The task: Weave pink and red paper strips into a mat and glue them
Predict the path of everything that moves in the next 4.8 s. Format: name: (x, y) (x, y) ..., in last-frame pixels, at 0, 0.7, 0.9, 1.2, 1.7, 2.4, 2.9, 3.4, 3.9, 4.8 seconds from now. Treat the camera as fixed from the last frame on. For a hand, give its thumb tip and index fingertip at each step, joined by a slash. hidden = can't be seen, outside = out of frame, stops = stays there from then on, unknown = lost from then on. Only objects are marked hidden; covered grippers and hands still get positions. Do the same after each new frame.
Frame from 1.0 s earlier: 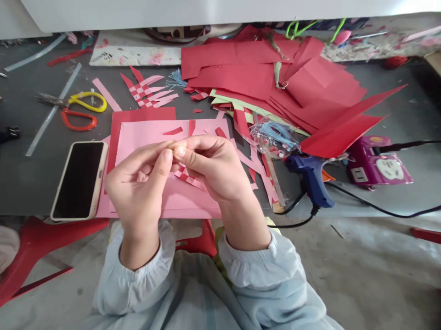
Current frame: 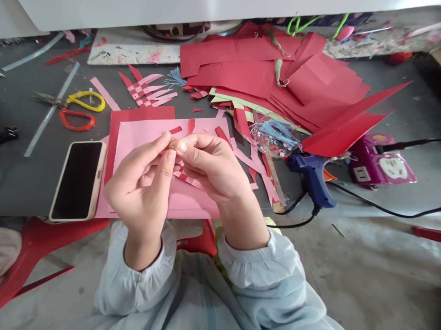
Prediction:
left hand: (175, 155)/(172, 140) (179, 160)/(178, 145) (178, 157)/(176, 142) (182, 161)/(181, 147) (181, 159)/(183, 144) (177, 156)/(180, 148) (177, 154)/(181, 147) (178, 153)/(180, 147) (171, 153)/(178, 149) (177, 151)/(177, 147)
right hand: (175, 144)/(177, 155) (177, 145)/(177, 156) (178, 144)/(177, 156) (175, 151)/(180, 156) (175, 149)/(182, 155) (178, 151)/(180, 158) (179, 146)/(179, 160) (179, 145)/(179, 161) (174, 153)/(176, 160) (180, 149)/(178, 158)

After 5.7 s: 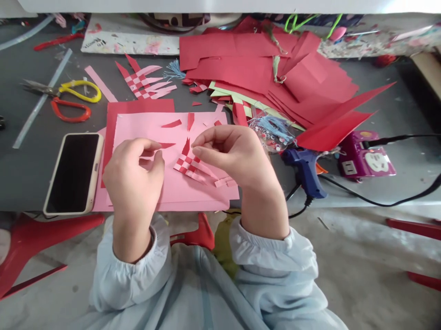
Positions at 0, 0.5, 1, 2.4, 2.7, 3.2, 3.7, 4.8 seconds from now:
left hand: (157, 155)/(160, 152) (150, 163)/(154, 157) (148, 170)/(157, 164) (139, 159)/(150, 151) stops
right hand: (190, 151)/(196, 153) (183, 171)/(180, 172) (180, 170)/(177, 172) (183, 169)/(176, 174) (181, 170)/(177, 172) (182, 170)/(176, 173) (186, 170)/(180, 177) (180, 169)/(177, 171)

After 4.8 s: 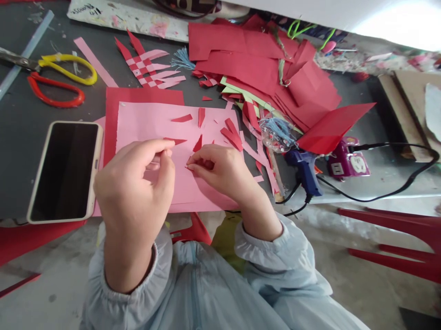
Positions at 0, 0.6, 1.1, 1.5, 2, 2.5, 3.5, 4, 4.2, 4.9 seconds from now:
pink and red woven paper mat: (198, 159) (201, 160) (204, 160) (206, 162) (206, 163) (202, 159) (163, 161) (157, 169) (159, 168) (121, 146)
pink paper sheet: (179, 152) (179, 152) (179, 152) (179, 152) (179, 152) (179, 152) (180, 160) (183, 162) (183, 164) (175, 168)
left hand: (162, 153)/(172, 145) (173, 181)/(183, 174) (180, 179)/(185, 167) (184, 171)/(186, 171) (192, 167)/(188, 167) (198, 164)/(193, 155) (150, 166)/(166, 150) (142, 172)/(162, 155) (144, 173)/(164, 156) (94, 137)/(101, 122)
right hand: (192, 167)/(188, 169) (212, 173)/(198, 174) (217, 175)/(201, 177) (230, 163)/(217, 160) (222, 165)/(218, 168) (218, 166)/(216, 168) (171, 105)/(165, 100) (173, 110)/(166, 107) (173, 114)/(165, 106) (126, 158)/(150, 155)

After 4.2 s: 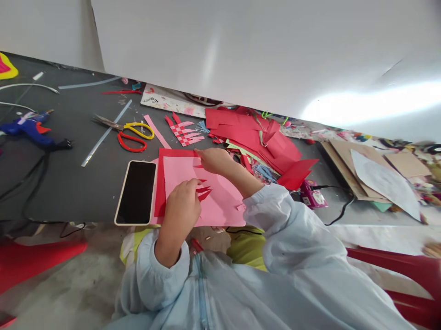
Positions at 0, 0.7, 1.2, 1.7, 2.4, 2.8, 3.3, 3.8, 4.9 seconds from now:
pink and red woven paper mat: (201, 191) (186, 176) (193, 169) (199, 154) (191, 134) (189, 130) stops
pink paper sheet: (204, 191) (205, 193) (205, 193) (205, 193) (205, 193) (205, 193) (205, 193) (215, 188) (205, 185)
left hand: (191, 193)/(201, 184) (179, 172)/(177, 163) (185, 177)/(180, 165) (186, 181)/(176, 168) (190, 186)/(186, 178) (190, 185)/(192, 183) (215, 187)/(213, 188) (206, 181)/(206, 179) (141, 192)/(143, 185)
right hand: (204, 158)/(195, 151) (193, 183)/(197, 182) (203, 175)/(207, 176) (206, 155)/(212, 157) (207, 134)/(204, 134) (247, 177)/(253, 190) (258, 229)/(261, 242) (251, 230)/(248, 233) (204, 213)/(201, 206)

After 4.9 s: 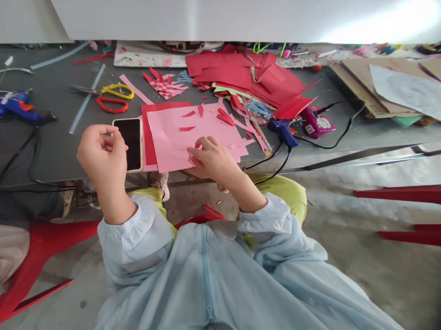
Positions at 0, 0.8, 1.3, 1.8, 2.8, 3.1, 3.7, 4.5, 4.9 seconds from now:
pink paper sheet: (191, 135) (194, 136) (193, 136) (195, 135) (193, 136) (193, 135) (193, 120) outside (212, 57)
left hand: (117, 138)/(118, 132) (126, 136)/(126, 129) (128, 136)/(129, 130) (136, 136)/(137, 130) (136, 139)/(138, 135) (133, 140)/(134, 136) (131, 139)/(134, 136) (135, 157)/(135, 154) (163, 144)/(166, 144)
right hand: (191, 158)/(189, 155) (208, 168)/(204, 173) (232, 157)/(227, 161) (231, 172)/(231, 177) (195, 174)/(192, 170) (166, 172)/(171, 167) (187, 125)/(185, 129) unknown

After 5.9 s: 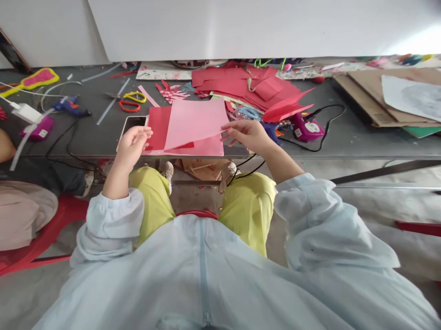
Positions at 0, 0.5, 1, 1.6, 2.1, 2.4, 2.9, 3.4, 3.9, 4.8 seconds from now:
left hand: (147, 134)/(151, 132) (156, 157)/(158, 151) (167, 162)/(166, 163) (193, 174)/(191, 178) (191, 168)/(193, 167) (187, 170)/(193, 165) (178, 168)/(186, 169) (180, 172)/(188, 174) (177, 172)/(187, 175) (173, 169)/(182, 162)
right hand: (223, 133)/(221, 131) (233, 149)/(223, 145) (222, 151)/(213, 142) (197, 148)/(195, 147) (192, 149)/(192, 155) (192, 151)/(194, 158) (208, 158)/(208, 153) (212, 159)/(213, 151) (186, 153)/(187, 160) (185, 152)/(184, 154)

